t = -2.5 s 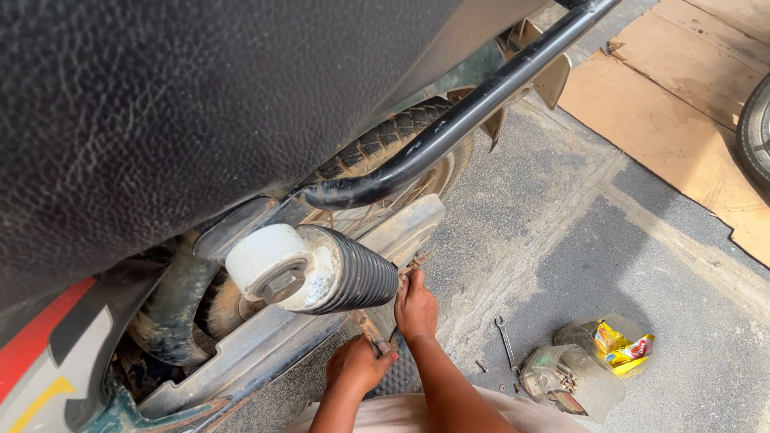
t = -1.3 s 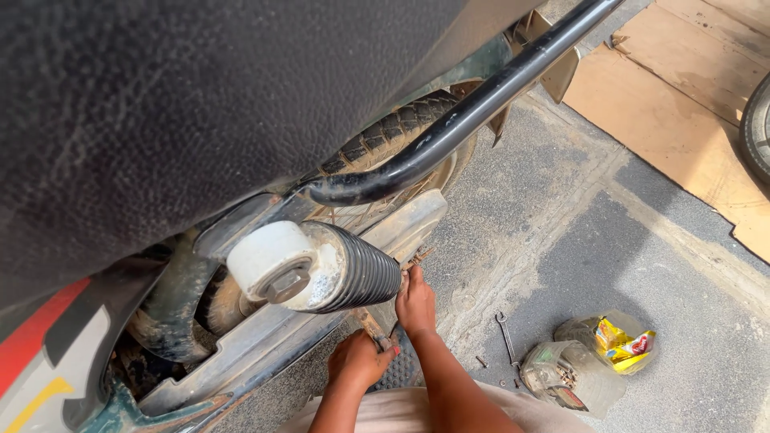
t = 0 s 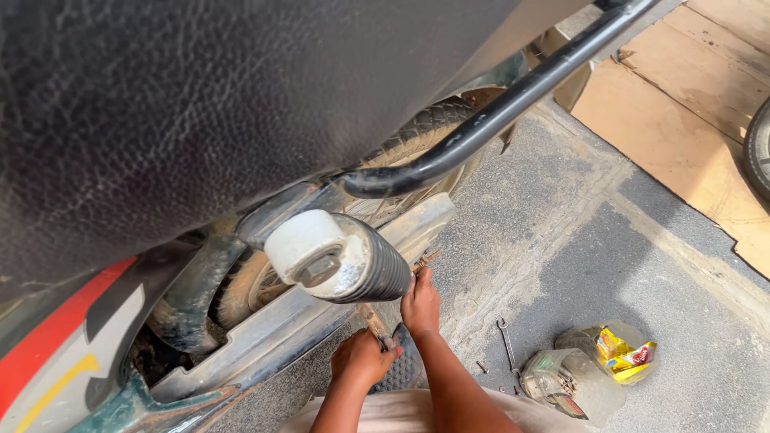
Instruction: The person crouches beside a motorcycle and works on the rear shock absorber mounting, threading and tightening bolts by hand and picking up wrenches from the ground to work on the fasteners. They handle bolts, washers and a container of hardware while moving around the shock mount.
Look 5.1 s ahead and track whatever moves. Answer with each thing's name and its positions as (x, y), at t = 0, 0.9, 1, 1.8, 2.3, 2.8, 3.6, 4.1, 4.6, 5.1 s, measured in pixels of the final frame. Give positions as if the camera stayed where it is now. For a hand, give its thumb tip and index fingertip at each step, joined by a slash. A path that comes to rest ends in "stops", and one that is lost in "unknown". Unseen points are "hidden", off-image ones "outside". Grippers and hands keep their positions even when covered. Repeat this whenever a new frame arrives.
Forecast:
right hand: (411, 275)/(418, 277) (412, 279)/(421, 273) (411, 278)/(420, 274) (411, 275)/(417, 274) (413, 275)/(420, 274) (413, 275)/(421, 276) (411, 272)/(404, 278) (414, 274)/(421, 273) (412, 273)/(416, 276) (410, 272)/(403, 277)

